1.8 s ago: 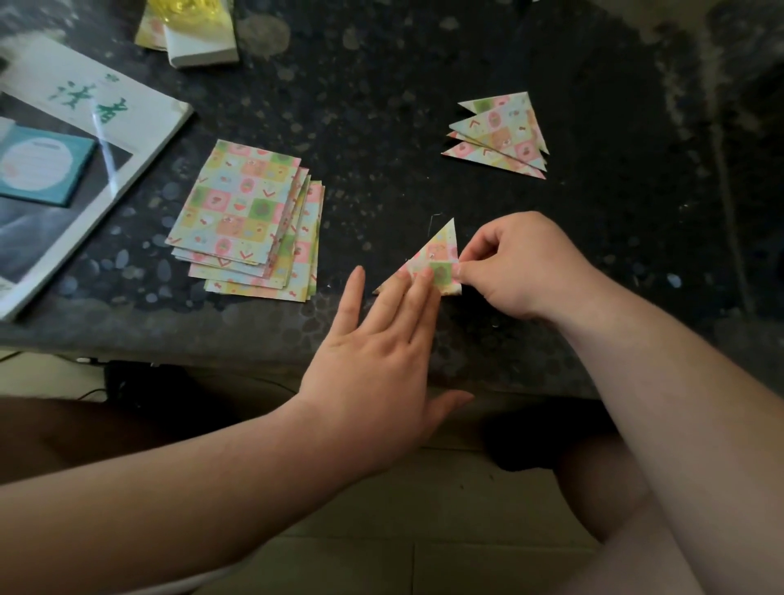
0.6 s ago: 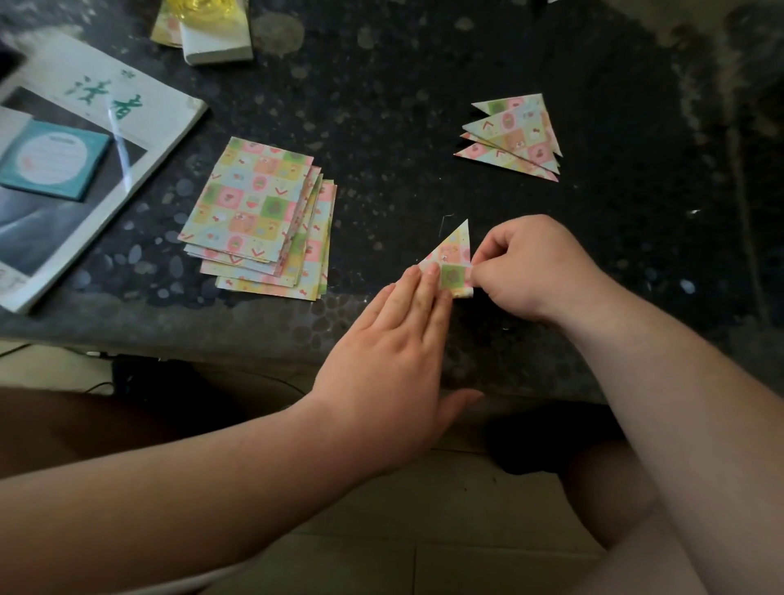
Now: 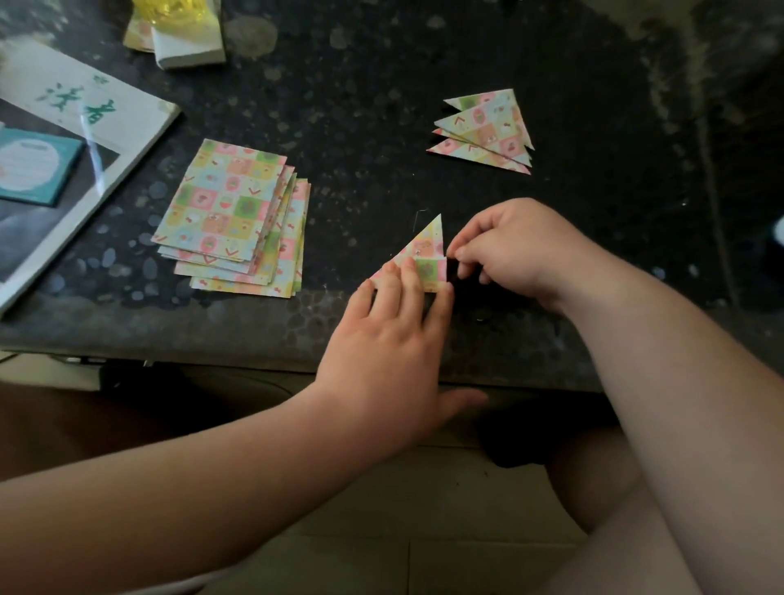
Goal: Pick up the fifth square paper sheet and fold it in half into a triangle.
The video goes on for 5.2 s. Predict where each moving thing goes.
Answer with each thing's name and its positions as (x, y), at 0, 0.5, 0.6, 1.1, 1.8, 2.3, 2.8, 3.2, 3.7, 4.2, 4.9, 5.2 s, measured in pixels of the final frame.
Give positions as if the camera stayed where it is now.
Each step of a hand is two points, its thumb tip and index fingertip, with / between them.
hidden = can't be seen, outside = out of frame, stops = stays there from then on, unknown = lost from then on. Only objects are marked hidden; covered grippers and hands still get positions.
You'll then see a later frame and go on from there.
pastel patterned origami paper sheet: (423, 258) (427, 257) (421, 261) (420, 261) (420, 258) (420, 259) (418, 261) (418, 263) (416, 273) (431, 264) (433, 233) (439, 250)
left hand: (487, 385)/(444, 267) (447, 291)/(433, 251) (412, 264)/(406, 229) (397, 255)/(395, 207) (448, 353)/(416, 287) (485, 364)/(428, 259) (491, 415)/(444, 264) (447, 427)/(386, 283) (394, 280)/(378, 234) (416, 263)/(395, 257) (416, 240)/(428, 196) (450, 271)/(429, 208)
right hand: (462, 255)/(446, 260) (432, 257)/(444, 257) (433, 260)/(440, 257) (434, 267)/(427, 239) (431, 258)/(429, 246) (433, 260)/(429, 246) (433, 257)/(428, 247) (438, 261)/(431, 248) (416, 297)/(428, 287) (480, 275)/(465, 276) (453, 245)/(474, 229) (467, 233)/(476, 215)

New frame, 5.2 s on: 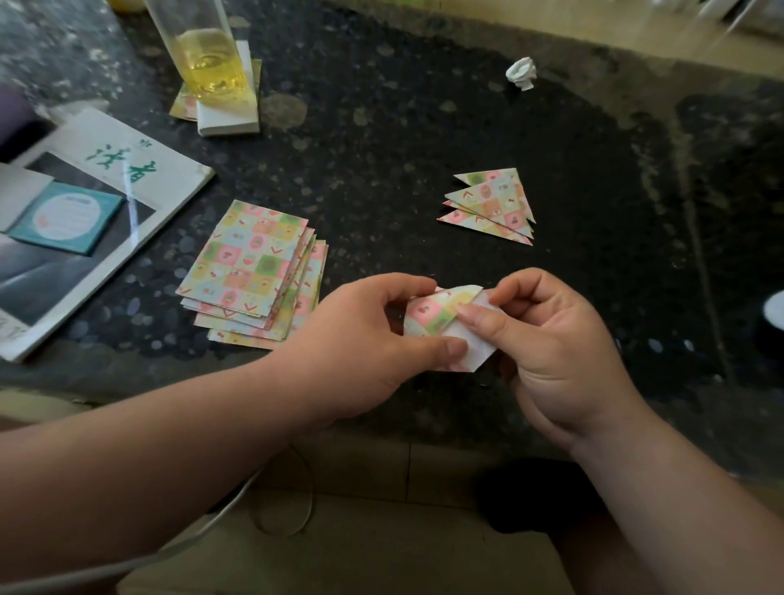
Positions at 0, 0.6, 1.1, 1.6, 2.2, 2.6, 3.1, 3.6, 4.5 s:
pastel patterned origami paper sheet: (450, 324) (455, 317) (439, 278) (450, 275) (447, 289) (439, 297) (437, 277) (438, 287) (432, 272)
left hand: (459, 345)/(440, 281) (452, 318)/(455, 341) (421, 298)/(409, 265) (412, 315)/(399, 289) (411, 328)/(430, 296) (413, 362)/(433, 307) (417, 328)/(416, 296) (437, 330)/(425, 308) (414, 299)/(409, 295)
right hand: (477, 315)/(485, 295) (456, 313)/(457, 302) (461, 332)/(452, 298) (471, 304)/(470, 305) (458, 299)/(472, 303) (449, 294)/(480, 298) (455, 291)/(483, 256) (434, 306)/(469, 261) (453, 290)/(460, 339)

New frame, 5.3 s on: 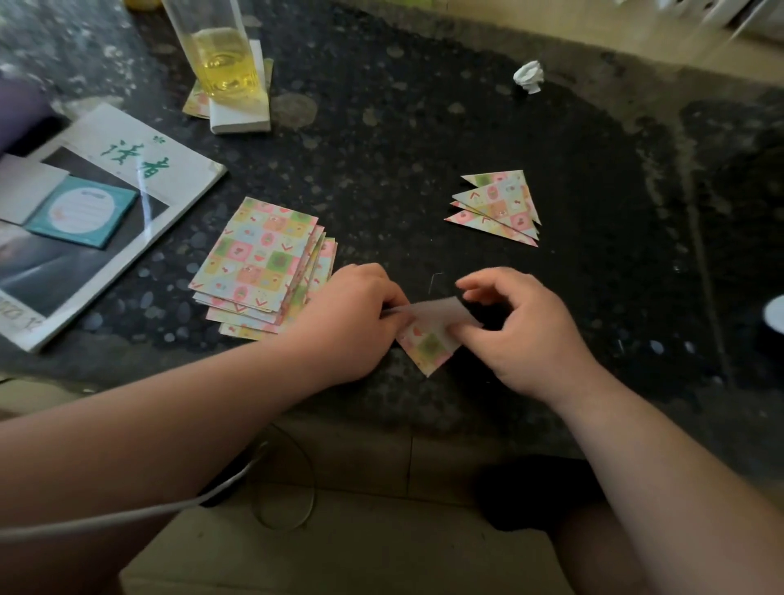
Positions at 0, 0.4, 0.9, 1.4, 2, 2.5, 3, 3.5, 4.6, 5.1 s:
pastel patterned origami paper sheet: (431, 331) (424, 343) (424, 344) (429, 347) (427, 343) (425, 345) (430, 329) (440, 277) (432, 284) (429, 296)
left hand: (412, 305)/(418, 312) (391, 311)/(406, 308) (382, 320)/(393, 316) (413, 384)/(422, 358) (411, 389)/(424, 371) (413, 388)/(426, 373) (430, 336)/(426, 306) (410, 279)/(419, 284) (416, 287)/(411, 300) (418, 306)/(412, 310)
right hand: (450, 322)/(453, 284) (448, 332)/(429, 324) (462, 348)/(438, 340) (458, 347)/(436, 345) (458, 352)/(434, 349) (455, 353)/(433, 354) (457, 310)/(452, 300) (478, 296)/(492, 268) (459, 309)/(463, 299) (447, 320)/(452, 312)

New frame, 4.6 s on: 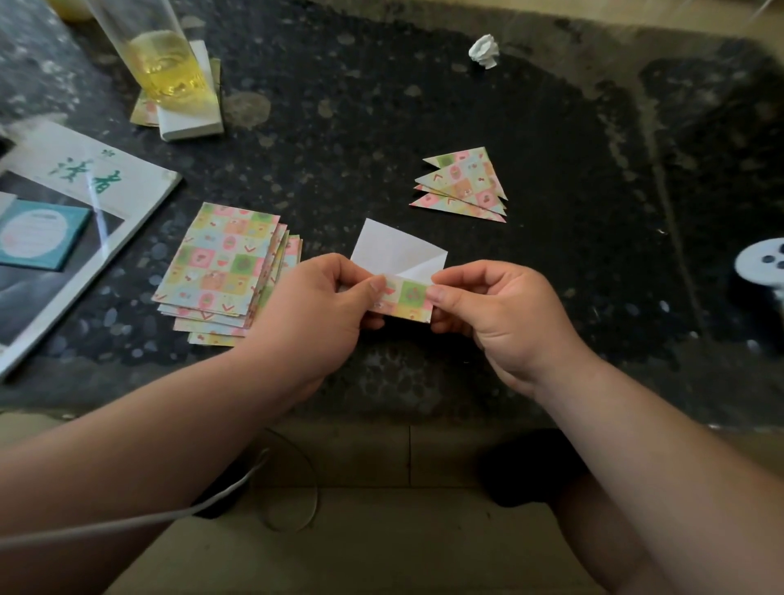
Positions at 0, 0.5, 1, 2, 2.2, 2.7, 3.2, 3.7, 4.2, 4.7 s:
pastel patterned origami paper sheet: (398, 270) (398, 283) (391, 294) (388, 296) (388, 296) (383, 296) (394, 296) (408, 303) (410, 309) (410, 314)
left hand: (382, 275)/(378, 288) (387, 294)/(381, 299) (380, 385)/(372, 337) (425, 426)/(371, 339) (402, 421)/(345, 343) (393, 403)/(365, 311) (370, 299)/(351, 307) (382, 297)/(372, 314) (371, 311)/(374, 306) (406, 382)/(384, 313)
right hand: (427, 293)/(430, 282) (419, 305)/(423, 296) (418, 308)/(414, 299) (409, 321)/(378, 295) (396, 356)/(365, 297) (393, 352)/(362, 286) (407, 377)/(371, 287) (412, 392)/(377, 299) (426, 406)/(396, 325) (456, 353)/(415, 326)

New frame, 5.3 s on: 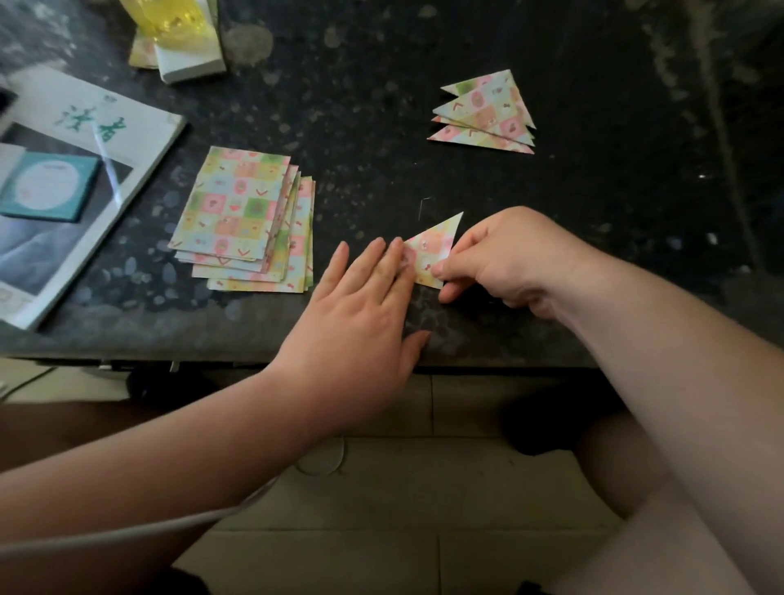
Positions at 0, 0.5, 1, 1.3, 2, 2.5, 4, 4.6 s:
pastel patterned origami paper sheet: (428, 252) (426, 252) (426, 251) (427, 248) (424, 253) (419, 248) (424, 260) (442, 261)
left hand: (425, 330)/(404, 255) (452, 346)/(425, 255) (459, 348)/(417, 263) (472, 366)/(417, 278) (469, 369)/(437, 248) (432, 336)/(415, 244) (409, 253)/(388, 239) (430, 237)/(440, 242)
right hand: (434, 266)/(443, 278) (430, 265)/(440, 277) (426, 267)/(438, 276) (427, 262)/(451, 284) (425, 266)/(465, 279) (419, 277)/(381, 243) (420, 243)/(441, 217) (442, 235)/(431, 238)

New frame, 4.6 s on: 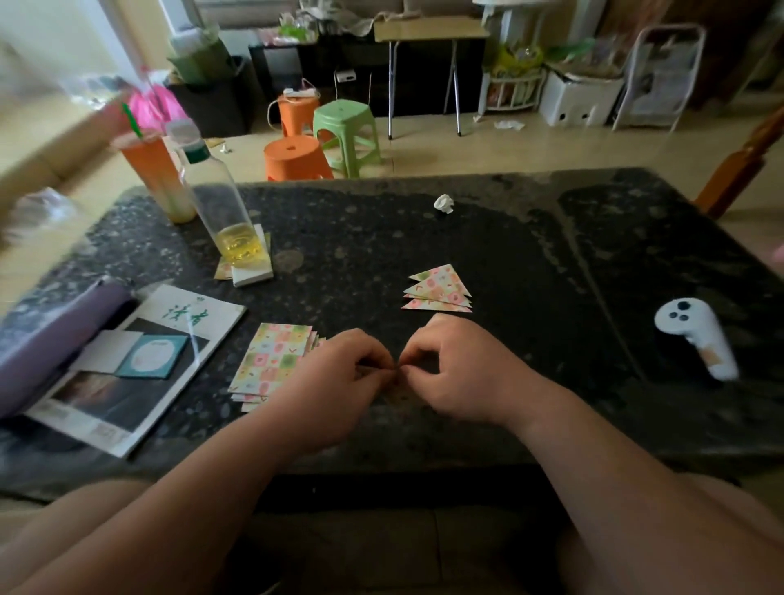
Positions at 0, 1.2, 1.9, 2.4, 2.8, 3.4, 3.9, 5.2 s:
pastel patterned origami paper sheet: (399, 383) (316, 337) (342, 375) (319, 380) (332, 392) (371, 354) (309, 344) (320, 333)
left hand: (392, 370)/(395, 372) (284, 311)/(290, 319) (319, 347)/(320, 352) (298, 353)/(298, 361) (318, 359)/(321, 362) (261, 345)/(266, 353) (303, 363)/(312, 369) (286, 307)/(306, 342)
right hand: (398, 368)/(393, 370) (430, 303)/(429, 319) (357, 348)/(344, 363) (381, 342)/(379, 351) (328, 363)/(319, 375) (365, 332)/(366, 342) (327, 337)/(323, 317) (331, 394)/(341, 412)

